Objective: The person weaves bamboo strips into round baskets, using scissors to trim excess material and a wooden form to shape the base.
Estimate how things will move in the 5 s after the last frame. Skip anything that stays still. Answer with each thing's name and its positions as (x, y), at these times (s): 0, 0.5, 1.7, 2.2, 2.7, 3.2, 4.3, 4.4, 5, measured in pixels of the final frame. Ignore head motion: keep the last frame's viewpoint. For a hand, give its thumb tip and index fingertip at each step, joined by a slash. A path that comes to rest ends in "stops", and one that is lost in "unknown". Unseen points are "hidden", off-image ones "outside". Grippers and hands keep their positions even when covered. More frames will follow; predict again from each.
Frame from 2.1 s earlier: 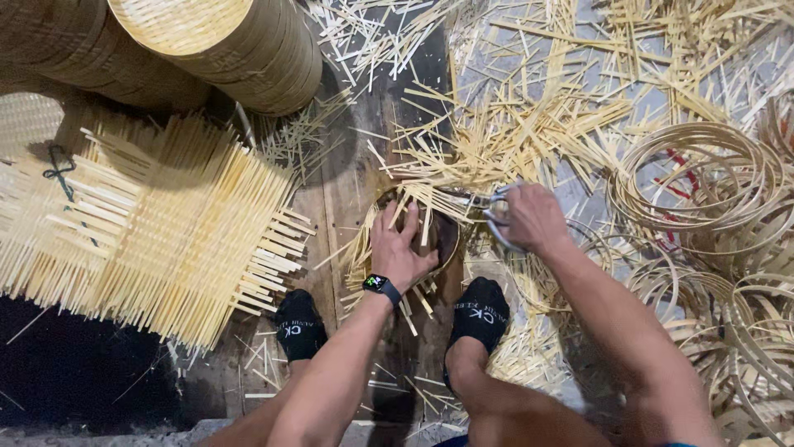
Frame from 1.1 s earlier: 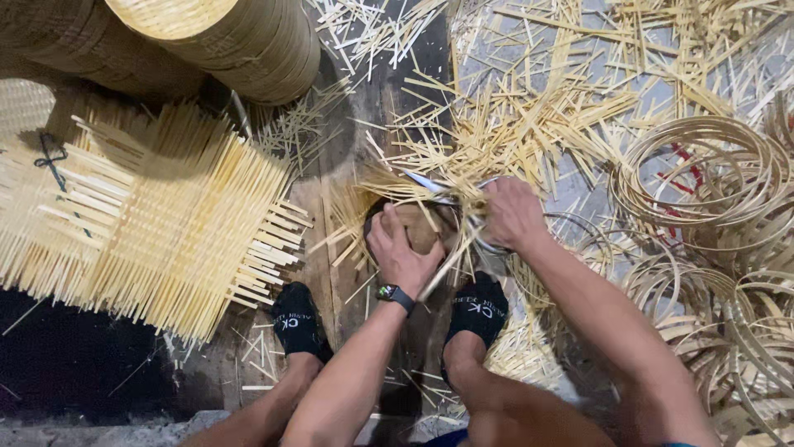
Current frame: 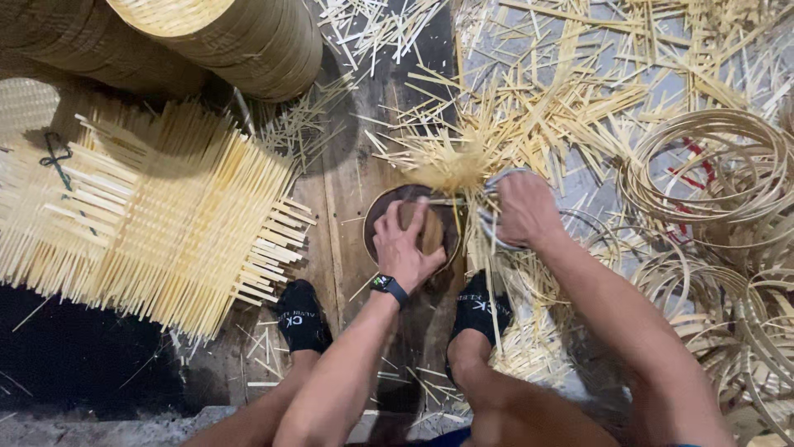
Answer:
metal scissors: (478, 205) (466, 200) (576, 143) (525, 168) stops
round dark wooden form: (413, 230) (410, 233) (401, 245) (421, 253) (419, 246) (418, 243) (495, 261) (495, 263) (370, 239)
round woven bamboo basket: (413, 231) (412, 234) (393, 244) (416, 249) (421, 237) (429, 231) (380, 215) (374, 217) outside
left hand: (443, 252)/(423, 196) (429, 269)/(445, 223) (383, 203)/(369, 192) (424, 197)/(418, 193) (377, 221)/(374, 227) (381, 248)/(387, 244) (343, 211)/(324, 204) (384, 223)/(350, 197) (266, 97)/(273, 87)
right hand: (489, 212)/(514, 198) (498, 212)/(501, 186) (562, 162)/(588, 169) (458, 231)/(462, 235) (463, 246)/(471, 249) (460, 255)/(454, 253) (538, 254)/(524, 236) (526, 267)/(521, 246) (455, 259)/(447, 263)

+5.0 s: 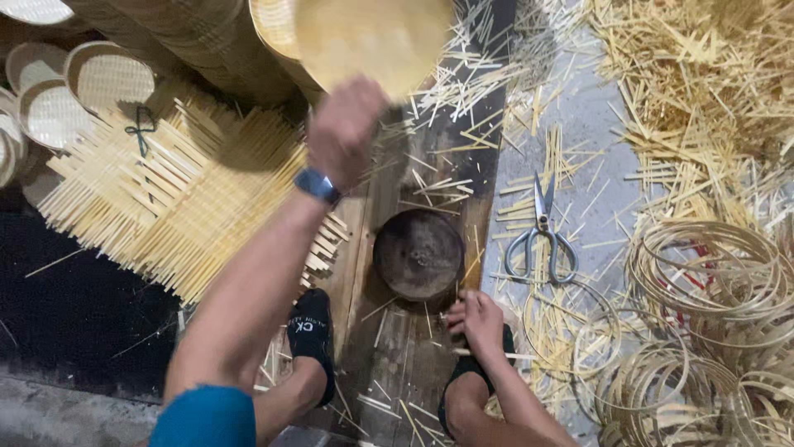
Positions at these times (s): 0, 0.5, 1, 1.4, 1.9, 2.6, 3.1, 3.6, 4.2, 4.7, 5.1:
round woven bamboo basket: (375, 35) (318, 0) (327, 23) stops
woven bamboo mat: (230, 205) (230, 205) (230, 205) (236, 204) (423, 246) (435, 242) (434, 236) (439, 223) (429, 248) stops
thin bamboo hoop: (571, 325) (571, 325) (571, 325) (571, 325) (571, 325) (571, 325) (571, 325) (586, 304) (562, 300) (572, 378) (523, 432)
left hand: (366, 106)/(375, 100) (312, 53)/(330, 51) (306, 236)/(322, 223) (303, 229)/(306, 233) (417, 305)/(451, 286) (416, 265)/(398, 233) (417, 260)/(400, 227) (431, 283)/(446, 245) (511, 209)/(524, 207) (522, 232)/(540, 298) (463, 212)/(466, 279)
right hand: (468, 292)/(458, 296) (458, 302)/(452, 301) (465, 263)/(459, 270) (469, 283)/(460, 286) (519, 269)/(493, 266) (470, 280)/(490, 262) (454, 271)/(480, 250) (587, 281)/(617, 276) (592, 306)/(568, 292) (542, 325)/(537, 312) (504, 288)/(492, 276)

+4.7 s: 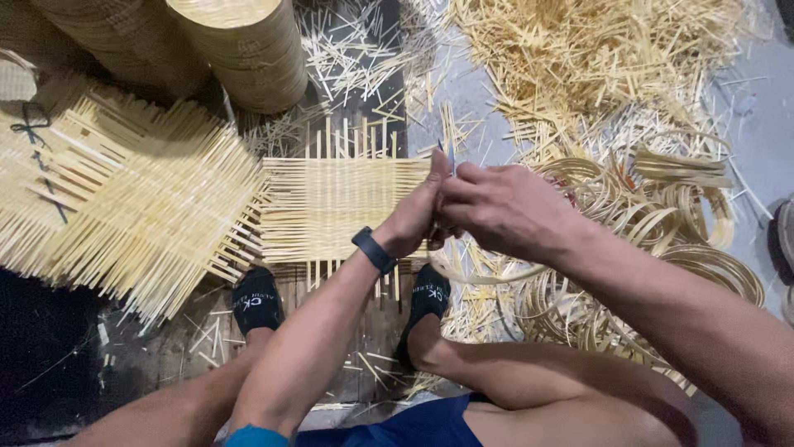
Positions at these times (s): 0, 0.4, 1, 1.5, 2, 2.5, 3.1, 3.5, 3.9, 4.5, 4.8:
metal scissors: (447, 155) (447, 155) (447, 155) (447, 155) (447, 155) (447, 155) (447, 155) (447, 155) (447, 155) (447, 155) (450, 180)
woven bamboo mat: (347, 207) (347, 207) (347, 207) (347, 207) (347, 207) (347, 207) (354, 188) (365, 181) (360, 194) (384, 133) (380, 196)
thin bamboo hoop: (486, 242) (458, 278) (389, 232) (357, 201) (357, 209) (360, 211) (359, 212) (366, 209) (361, 214) hidden hidden
left hand: (429, 151)/(453, 209) (379, 136)/(391, 201) (332, 167)/(344, 187) (305, 174)/(306, 173) (314, 210)/(308, 201) (316, 212)/(309, 206) (336, 185)/(329, 174) (355, 176)/(357, 171) (355, 168)/(350, 177) (386, 181)/(377, 166) (346, 269)/(352, 260)
right hand: (458, 224)/(453, 214) (423, 192)/(412, 184) (446, 167)/(435, 193) (409, 200)/(415, 189) (401, 207)/(406, 203) (402, 206)/(408, 201) (360, 245)/(370, 198) (341, 259)/(336, 222) (377, 169)/(380, 192) (508, 192)/(521, 209) (448, 216)/(463, 207)

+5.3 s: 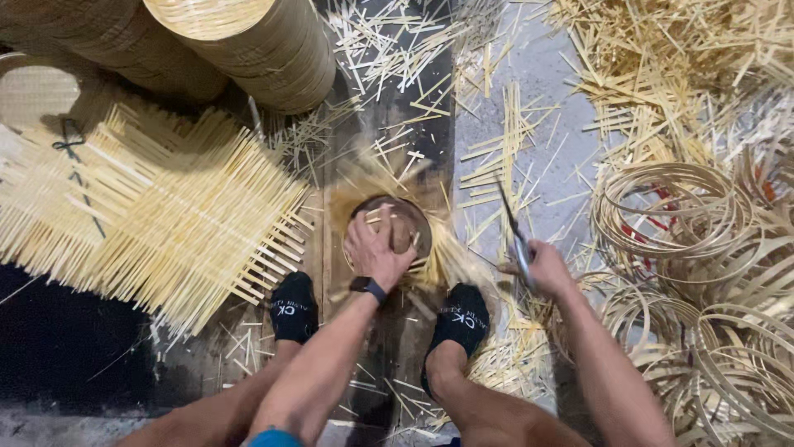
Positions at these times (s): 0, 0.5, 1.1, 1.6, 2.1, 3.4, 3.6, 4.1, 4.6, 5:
metal scissors: (517, 242) (456, 231) (471, 226) (479, 249) (444, 212) (485, 241) (451, 224) (458, 219) (502, 199) (522, 212)
round dark wooden form: (390, 233) (396, 237) (405, 242) (399, 247) (400, 238) (394, 237) (398, 235) (393, 236) (398, 242) (404, 250)
woven bamboo mat: (390, 230) (397, 234) (405, 242) (399, 244) (401, 238) (394, 237) (398, 236) (393, 237) (398, 241) (404, 250)
left hand: (414, 246)/(383, 201) (423, 257)/(407, 215) (409, 270)/(429, 240) (428, 255)/(394, 209) (419, 270)/(416, 228) (416, 262)/(393, 213) (415, 265)/(404, 218) (409, 270)/(410, 219) (407, 245)/(393, 203) (405, 204)/(400, 202)
right hand: (505, 268)/(521, 263) (457, 251)/(480, 231) (484, 233)/(506, 223) (475, 239)/(487, 232) (466, 240)/(468, 219) (484, 235)/(487, 222) (463, 228)/(463, 209) (475, 234)/(503, 231) (497, 217)/(521, 219) (449, 244)/(454, 239)

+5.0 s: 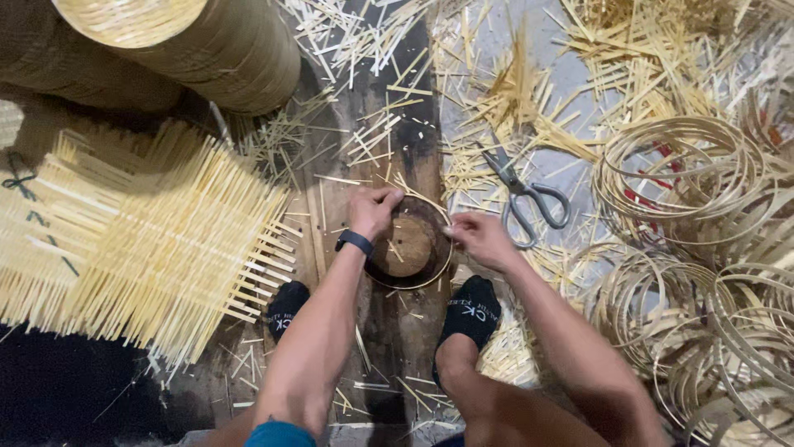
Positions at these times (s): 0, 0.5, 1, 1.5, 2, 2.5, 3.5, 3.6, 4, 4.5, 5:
round dark wooden form: (404, 242) (408, 236) (408, 231) (422, 233) (496, 251) (435, 244) (397, 223) (397, 223) (397, 223) hidden hidden
woven bamboo mat: (404, 242) (408, 237) (409, 233) (414, 221) (379, 214) (382, 149) (150, 18) (150, 18) (150, 18) hidden hidden
woven bamboo mat: (180, 242) (180, 242) (180, 242) (180, 242) (180, 242) (180, 242) (180, 242) (180, 242) (173, 235) (386, 239) (396, 217)
left hand: (400, 194)/(395, 191) (365, 217)/(362, 217) (369, 247)/(377, 243) (391, 255)/(386, 232) (327, 196)/(328, 193) (372, 220)/(389, 201) (216, 129)/(210, 104) (256, 232)/(271, 208) (253, 243)/(256, 245) (410, 308)/(427, 297) (382, 240)/(352, 212)
right hand: (450, 230)/(455, 224) (450, 246)/(452, 249) (450, 250)/(455, 259) (424, 252)/(450, 221) (529, 247)/(510, 237) (462, 254)/(455, 253) (449, 244)/(439, 254) (437, 242)/(431, 251) (445, 248)/(438, 263) (505, 221)/(468, 232) (467, 227)/(464, 221)

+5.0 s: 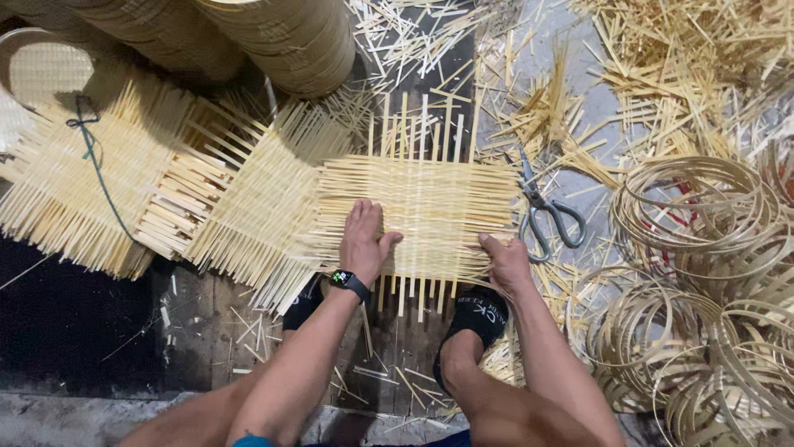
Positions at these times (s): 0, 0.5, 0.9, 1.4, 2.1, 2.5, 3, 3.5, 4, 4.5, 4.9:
woven bamboo mat: (419, 214) (416, 207) (405, 207) (407, 214) (407, 214) (407, 214) (407, 214) (407, 214) (407, 214) (415, 194) (422, 187)
thin bamboo hoop: hidden hidden (675, 205) (551, 233) (456, 219) (419, 222) (415, 217) (416, 216) (417, 220) (425, 219) (425, 211)
left hand: (399, 235)/(375, 204) (400, 234)/(384, 204) (395, 231)/(387, 204) (463, 172)/(484, 154) (368, 190)/(385, 186) (349, 172)/(355, 186) (367, 209)/(362, 203) (369, 209)/(364, 207) (369, 210)/(365, 205) (425, 174)/(426, 165) (426, 162)/(425, 165)
right hand: (482, 236)/(478, 231) (581, 223)/(596, 215) (686, 204)/(676, 196) (651, 215)/(622, 212) (570, 150)/(531, 180) (486, 198)/(481, 188) (462, 212)/(469, 208) (463, 215)/(470, 209) (468, 223)/(473, 220) (385, 263)/(393, 224) (410, 237)/(416, 206)

